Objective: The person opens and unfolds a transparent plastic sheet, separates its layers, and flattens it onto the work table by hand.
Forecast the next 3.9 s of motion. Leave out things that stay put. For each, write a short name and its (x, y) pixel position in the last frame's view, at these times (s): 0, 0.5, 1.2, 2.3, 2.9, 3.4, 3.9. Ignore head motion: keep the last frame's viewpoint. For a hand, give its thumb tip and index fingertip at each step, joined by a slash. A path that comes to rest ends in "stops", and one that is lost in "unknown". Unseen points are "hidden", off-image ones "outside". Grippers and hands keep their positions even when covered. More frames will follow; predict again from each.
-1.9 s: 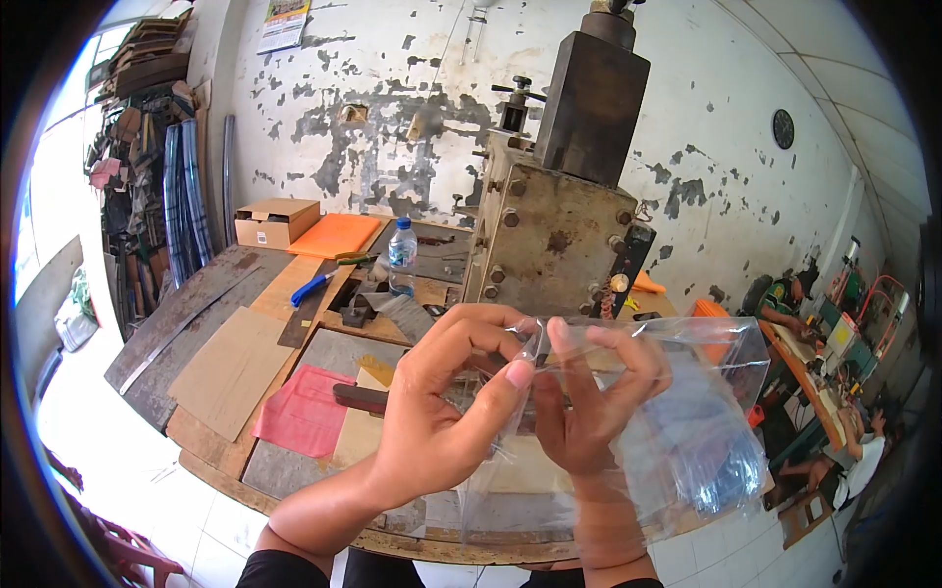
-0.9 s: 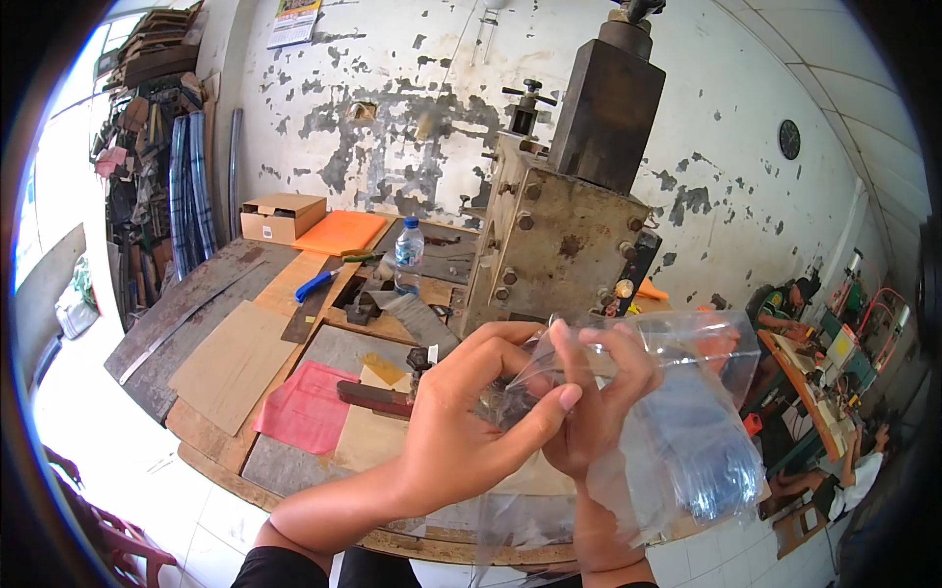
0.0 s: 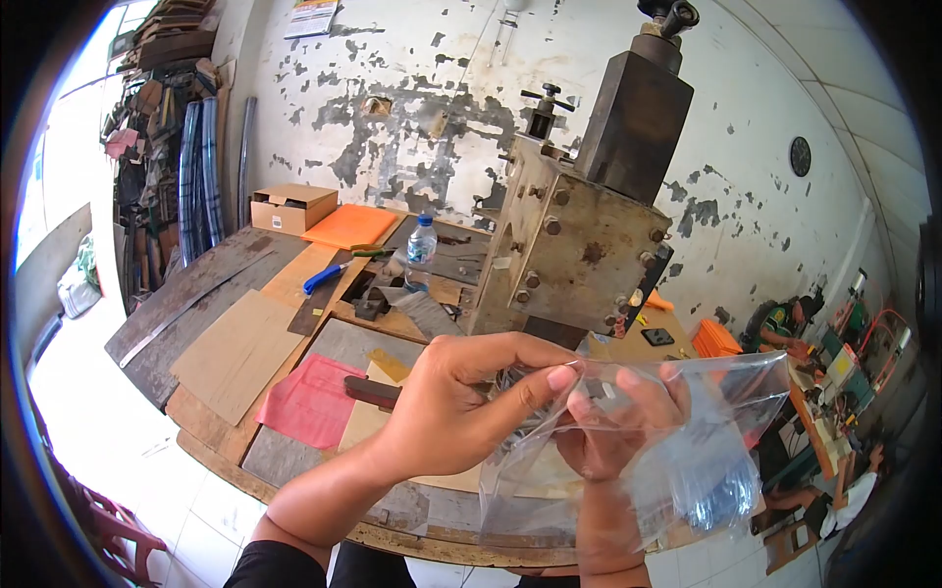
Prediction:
transparent plastic sheet pouch: (618, 448) (622, 443) (622, 434) (622, 433) (620, 413) (526, 375) hidden
left hand: (562, 377)/(572, 366) (555, 366)/(566, 358) (562, 360)/(565, 335) (570, 365)/(562, 326) (537, 331)/(536, 301) (395, 240)/(390, 209) unknown
right hand: (548, 395)/(545, 399) (564, 389)/(548, 376) (556, 382)/(553, 347) (549, 375)/(557, 342) (605, 347)/(646, 296) (495, 400)/(513, 327) unknown

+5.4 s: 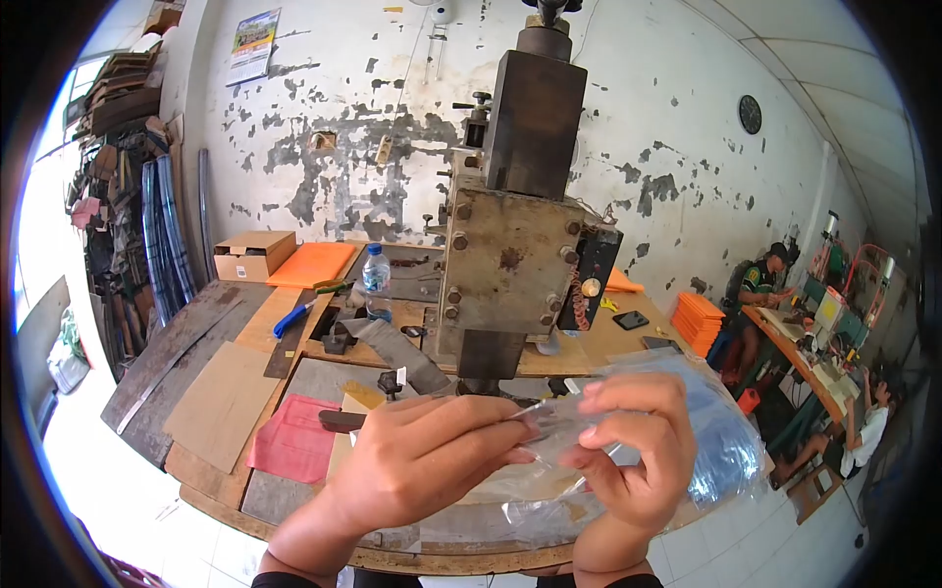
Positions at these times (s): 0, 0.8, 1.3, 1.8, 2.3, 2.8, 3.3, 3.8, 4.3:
transparent plastic sheet pouch: (552, 463) (523, 490) (525, 480) (528, 481) (536, 484) (528, 481) (525, 484) stops
left hand: (519, 452)/(521, 429) (524, 449)/(524, 426) (524, 442)/(524, 416) (526, 443)/(518, 425) (529, 452)/(517, 437) (521, 445)/(506, 430) (522, 450)/(503, 436) (535, 474)/(510, 452) (531, 458)/(516, 437)
right hand: (541, 463)/(575, 422) (518, 472)/(552, 453) (527, 440)/(570, 409) (543, 448)/(561, 424) (550, 468)/(576, 438) (561, 439)/(580, 400) (564, 433)/(586, 384) (560, 451)/(576, 410) (570, 428)/(588, 394)

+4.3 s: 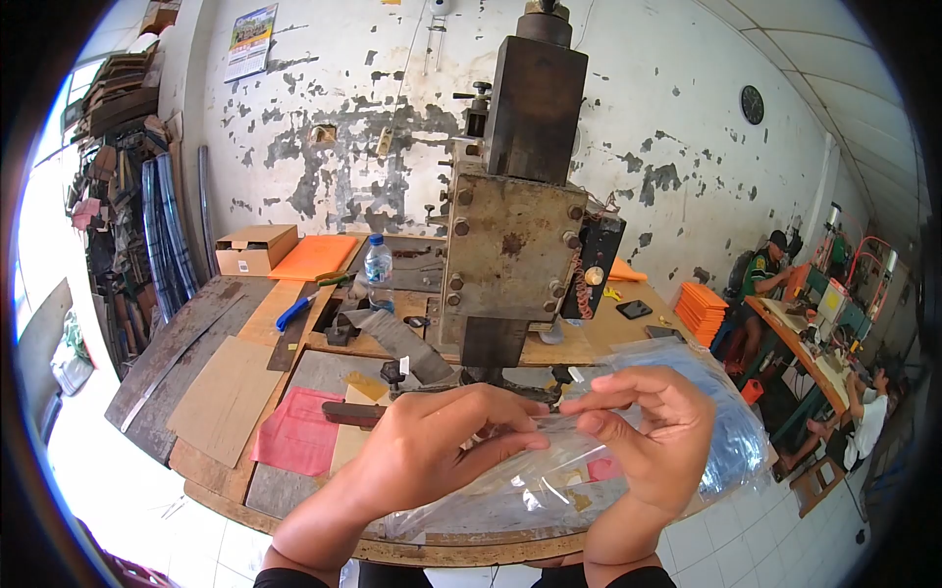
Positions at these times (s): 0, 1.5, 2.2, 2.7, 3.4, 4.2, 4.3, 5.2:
transparent plastic sheet pouch: (527, 478) (520, 460) (523, 452) (503, 430) (477, 440) (464, 419) (465, 418) (492, 358)
left hand: (535, 447)/(520, 425) (518, 407)/(523, 392) (502, 388)/(506, 377) (443, 338)/(439, 334) (404, 327)/(404, 335) (355, 295)/(349, 315) (356, 297)/(355, 314) (384, 393)/(391, 311)
right hand: (575, 416)/(592, 381) (557, 383)/(575, 368) (546, 401)/(553, 351) (581, 392)/(592, 380) (594, 368)/(597, 360) (592, 340)/(595, 318) (596, 337)/(601, 317) (672, 305)/(673, 289)

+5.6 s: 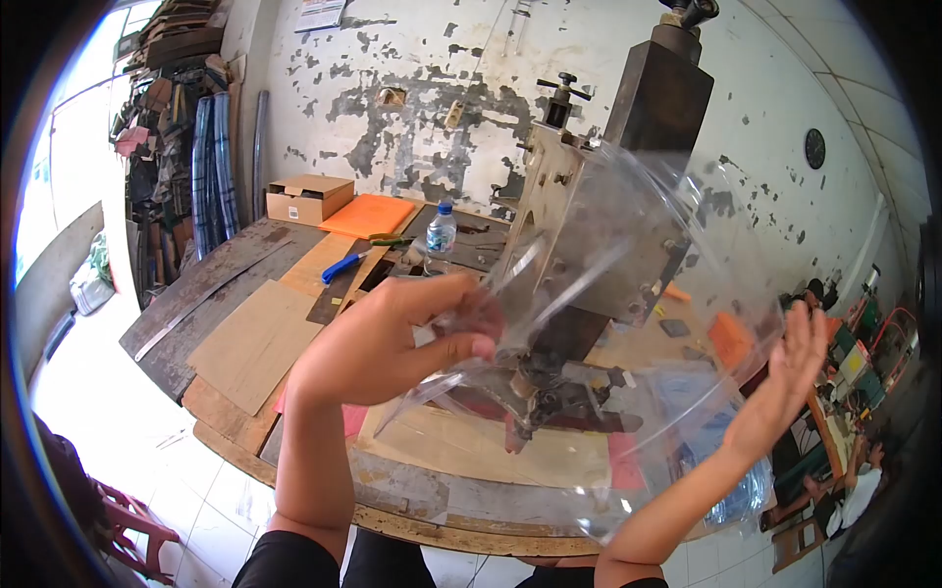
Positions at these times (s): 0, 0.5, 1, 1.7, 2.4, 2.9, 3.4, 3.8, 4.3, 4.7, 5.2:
transparent plastic sheet pouch: (603, 338) (539, 445) (531, 429) (538, 383) (556, 383) (561, 375) (561, 378) (563, 385) (564, 435) (571, 428) (572, 425)
left hand: (490, 354)/(484, 325) (529, 417)/(547, 408) (455, 422)/(462, 372) (468, 267)/(463, 266) (457, 261)/(463, 255) (468, 252)/(469, 239) (472, 272)/(468, 254) (490, 280)/(488, 263) (563, 399)/(563, 372) (581, 433)/(579, 383) (578, 412)/(571, 384)
right hand: (786, 348)/(809, 314) (577, 519)/(596, 431) (630, 442)/(636, 411) (688, 438)/(670, 396) (713, 333)/(702, 330) (716, 323)/(707, 313) (714, 324)/(705, 308) (707, 323)/(707, 307) (571, 430)/(604, 383) (594, 429)/(618, 420) (597, 422)/(621, 410)

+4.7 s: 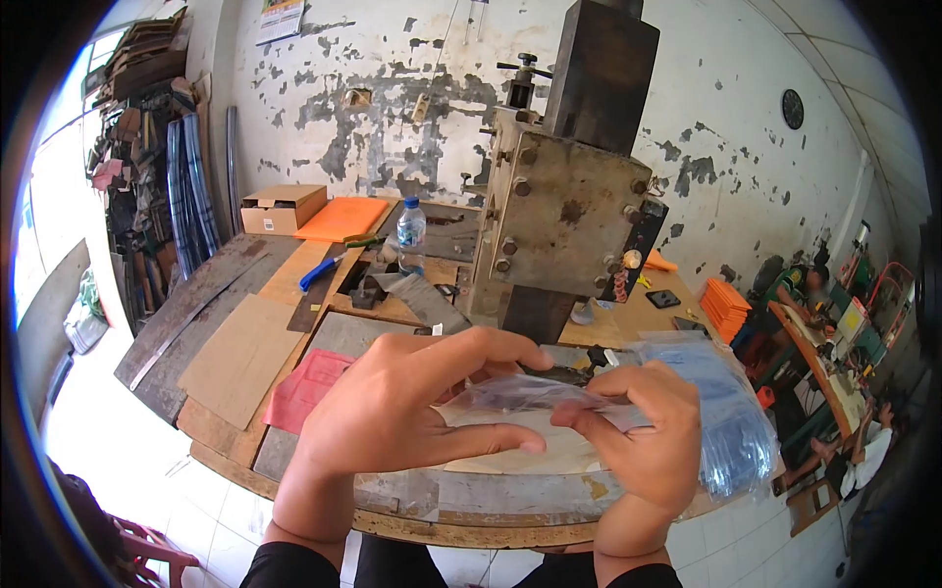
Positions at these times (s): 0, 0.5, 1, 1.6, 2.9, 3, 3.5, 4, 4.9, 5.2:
transparent plastic sheet pouch: (530, 419) (533, 415) (544, 412) (558, 428) (553, 354) (550, 353) (527, 352) (514, 357) stops
left hand: (538, 425)/(527, 370) (535, 401)/(525, 371) (526, 382)/(532, 344) (544, 413)/(568, 366) (447, 246)/(441, 216) (448, 252)/(444, 226) (429, 238)/(429, 210) (419, 235)/(423, 215) (438, 254)/(423, 227) (426, 253)/(417, 234)
right hand: (560, 417)/(584, 406) (564, 409)/(589, 395) (571, 401)/(601, 383) (574, 408)/(602, 379) (681, 306)/(691, 288) (678, 306)/(686, 289) (683, 290)/(673, 287) (665, 276)/(659, 274) (680, 279)/(664, 273) (683, 283)/(665, 291)

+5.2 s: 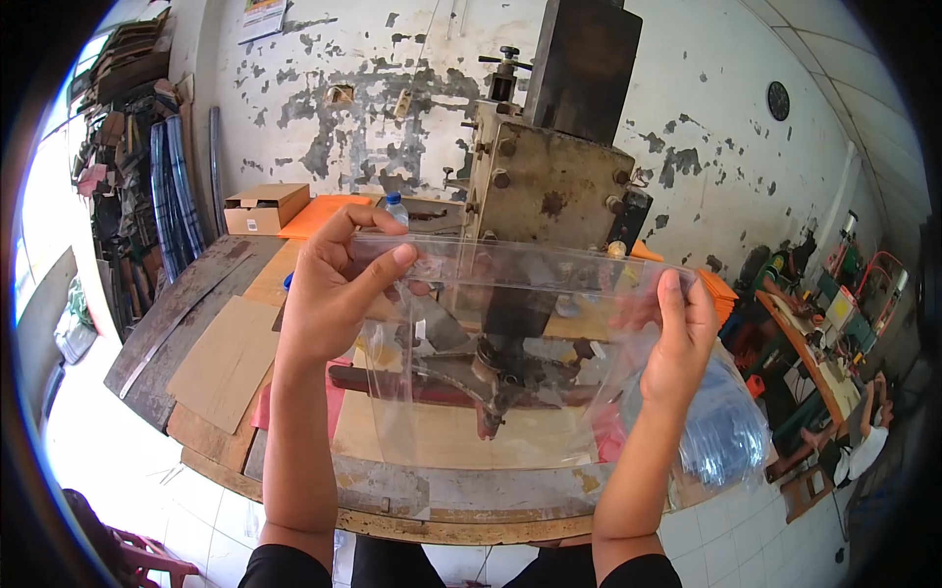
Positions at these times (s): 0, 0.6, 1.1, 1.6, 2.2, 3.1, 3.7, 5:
transparent plastic sheet pouch: (503, 353) (509, 358) (513, 396) (541, 394) (580, 383) (610, 363) (585, 327) (518, 332)
left hand: (405, 248)/(396, 229) (424, 264)/(420, 239) (522, 358)/(493, 260) (540, 392)/(540, 312) (524, 403)/(534, 337) (485, 359)/(489, 313) (479, 293)/(473, 258) (387, 333)/(369, 220)
right hand: (668, 273)/(649, 282) (648, 285)/(653, 275) (524, 372)/(547, 331) (568, 350)/(596, 337) (666, 299)/(681, 303) (759, 288)/(753, 288) (753, 280)/(741, 283) (731, 296)/(735, 279)

